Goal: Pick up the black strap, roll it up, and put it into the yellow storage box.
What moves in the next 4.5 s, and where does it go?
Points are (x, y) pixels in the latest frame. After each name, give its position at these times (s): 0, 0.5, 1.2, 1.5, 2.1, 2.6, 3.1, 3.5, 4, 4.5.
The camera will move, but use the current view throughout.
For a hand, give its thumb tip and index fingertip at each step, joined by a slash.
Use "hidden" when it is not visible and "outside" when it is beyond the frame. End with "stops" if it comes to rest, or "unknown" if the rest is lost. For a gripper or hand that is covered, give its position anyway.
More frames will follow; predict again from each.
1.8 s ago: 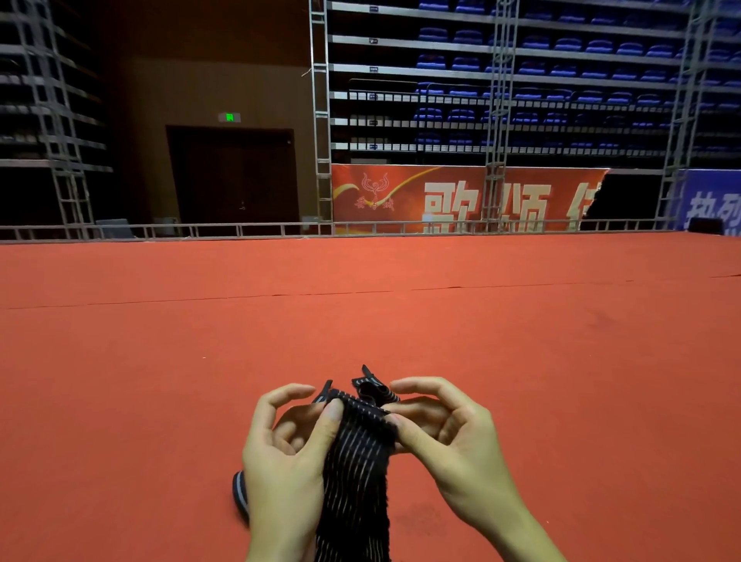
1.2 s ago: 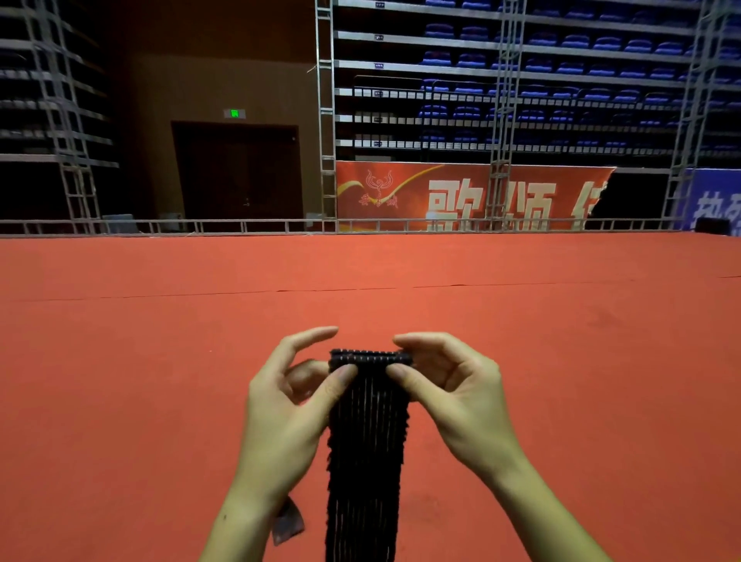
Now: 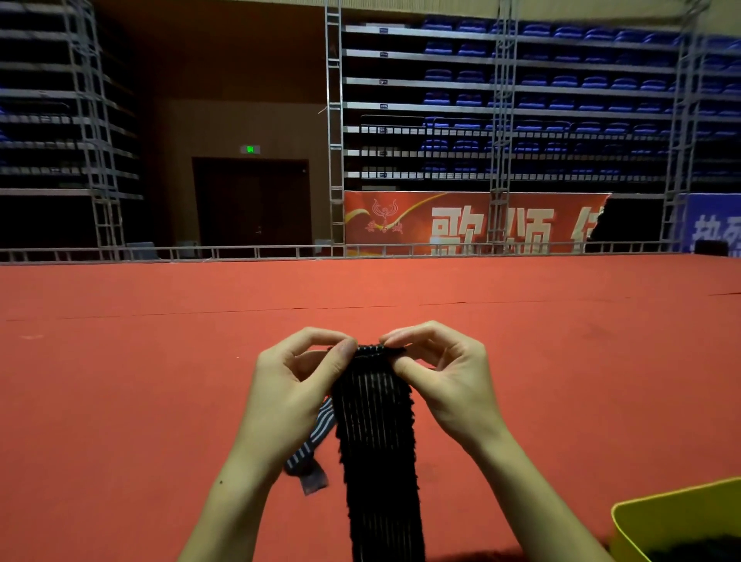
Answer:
black strap with thin white stripes: (379, 440) (363, 493) (345, 532) (337, 541) outside outside outside outside outside outside
left hand: (348, 346)/(353, 349) (341, 396)/(344, 380) (320, 407)/(326, 383) (325, 391)/(327, 373) (337, 433)/(342, 413) (333, 433)/(333, 410) (340, 453)/(345, 419) (327, 454)/(327, 424) (328, 465)/(338, 434) (343, 485)/(337, 430)
right hand: (395, 362)/(392, 351) (395, 399)/(397, 380) (381, 413)/(384, 383) (389, 396)/(397, 369) (401, 422)/(401, 390) (389, 440)/(403, 402) (397, 457)/(400, 435) (393, 466)/(396, 417) (394, 483)/(395, 460) (400, 482)/(403, 437)

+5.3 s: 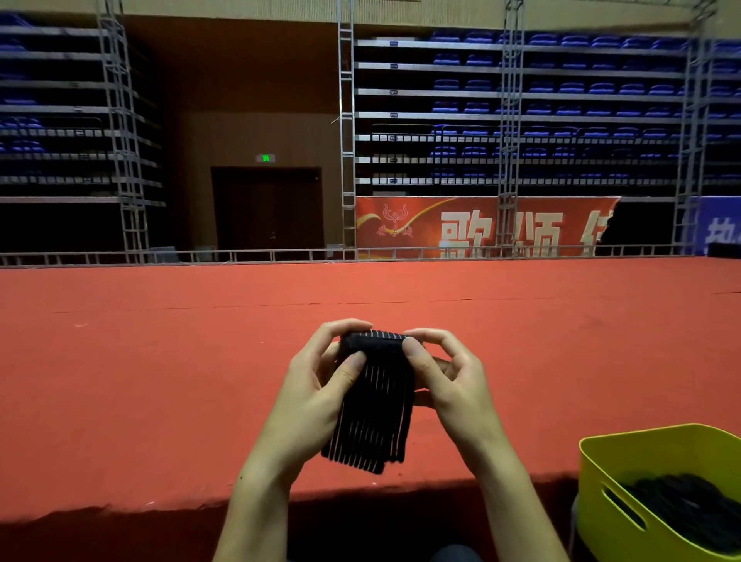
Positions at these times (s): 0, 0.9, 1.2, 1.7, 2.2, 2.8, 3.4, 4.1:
black strap with thin white stripes: (373, 396) (366, 393) (366, 394) (370, 377) (369, 372) (377, 365) (368, 354) (404, 355)
left hand: (363, 355)/(371, 331) (362, 344)/(361, 330) (357, 357)/(358, 334) (356, 345)/(350, 327) (354, 351)/(350, 330) (363, 349)/(359, 337) (350, 355)/(347, 335) (395, 357)/(394, 332)
right hand: (409, 344)/(404, 340) (400, 382)/(401, 355) (397, 351)/(403, 332) (398, 370)/(405, 344) (400, 370)/(409, 338) (400, 376)/(403, 345) (394, 357)/(404, 321) (425, 362)/(422, 340)

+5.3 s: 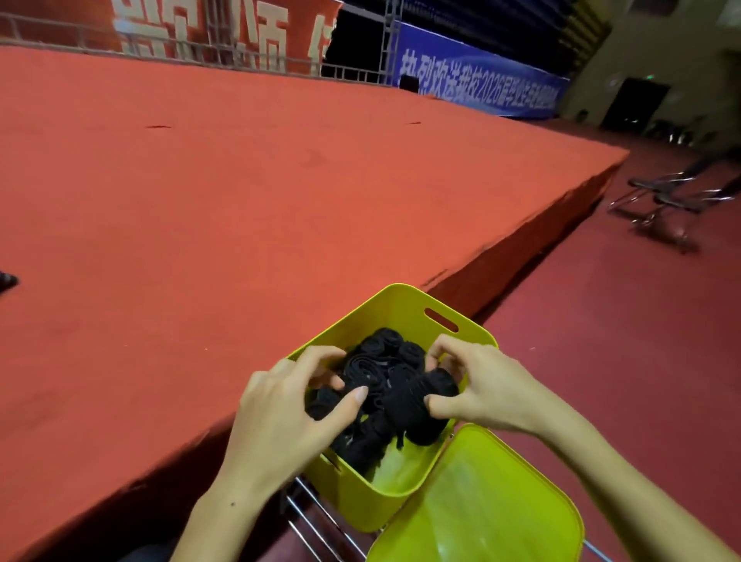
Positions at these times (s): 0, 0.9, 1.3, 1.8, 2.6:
black strap with thin white stripes: (419, 400) (411, 437) (409, 442) (415, 437) hidden
left hand: (362, 390)/(346, 357) (361, 416)/(347, 380) (360, 416)/(346, 381) (358, 412)/(347, 372) outside
right hand: (426, 406)/(435, 373) (417, 446)/(411, 413) (422, 458)/(417, 411) (396, 428)/(403, 389) outside

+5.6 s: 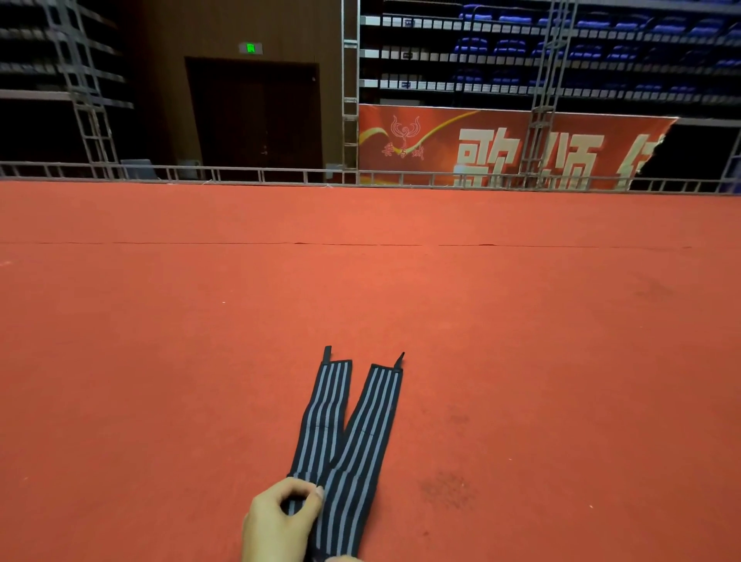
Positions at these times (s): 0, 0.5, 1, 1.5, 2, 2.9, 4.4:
black wrist straps with wide gray stripes: hidden hidden hidden (336, 471) (338, 459) (355, 395) (351, 349)

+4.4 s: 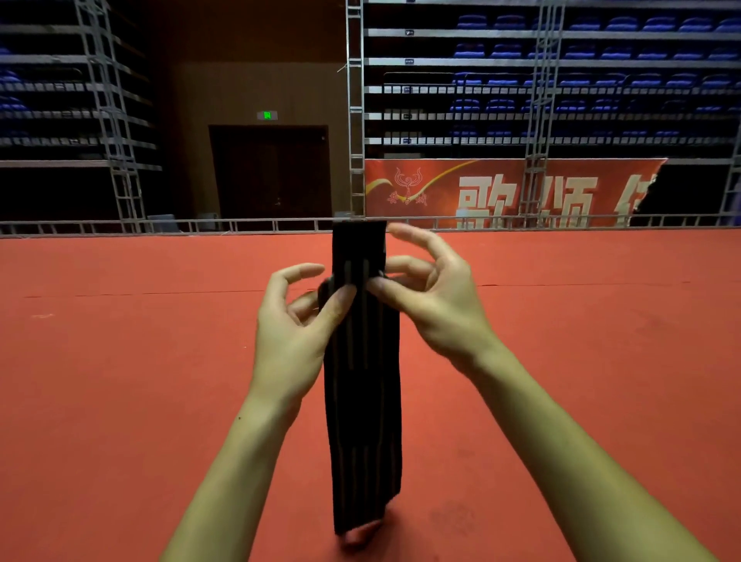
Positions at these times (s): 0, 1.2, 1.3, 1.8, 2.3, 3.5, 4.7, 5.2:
black wrist straps with wide gray stripes: (362, 377) (354, 395) (359, 395) (354, 400) (364, 398) (348, 417) (348, 407) (363, 416)
left hand: (351, 289)/(326, 272) (341, 278)/(346, 255) (341, 281)/(345, 258) (346, 303)/(353, 275) (330, 274)/(343, 287) (337, 317)/(345, 319) (343, 341)/(306, 266) (336, 315)/(353, 328)
right hand: (372, 286)/(389, 234) (372, 264)/(398, 209) (373, 269)/(395, 211) (398, 268)/(393, 243) (371, 315)/(373, 289) (375, 344)/(370, 315) (367, 349)/(375, 288) (376, 359)/(385, 334)

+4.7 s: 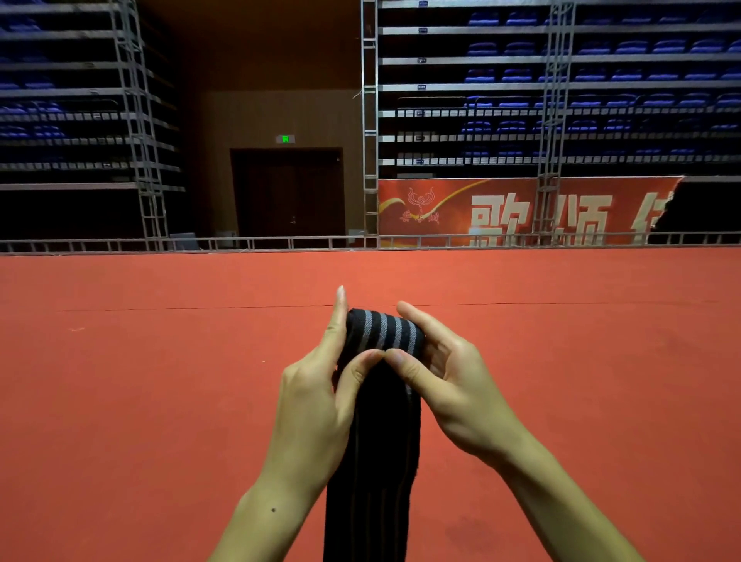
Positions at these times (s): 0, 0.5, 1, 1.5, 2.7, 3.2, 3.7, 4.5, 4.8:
black wrist straps with wide gray stripes: (376, 411) (390, 419) (387, 413) (378, 410) (381, 409) (379, 417) (382, 419) (378, 407) (375, 397)
left hand: (373, 350)/(340, 283) (367, 327)/(380, 340) (383, 352)/(385, 327) (375, 381)/(372, 328) (378, 350)/(382, 332) (378, 403)/(373, 343) (379, 362)/(382, 350) (374, 379)/(369, 347) (375, 380)/(364, 344)
right hand: (392, 358)/(398, 304) (400, 369)/(408, 345) (410, 387)/(398, 341) (399, 366)/(395, 324) (406, 379)/(413, 361) (407, 390)/(407, 338) (406, 404)/(405, 357) (403, 409)/(413, 339) (405, 406)/(413, 326)

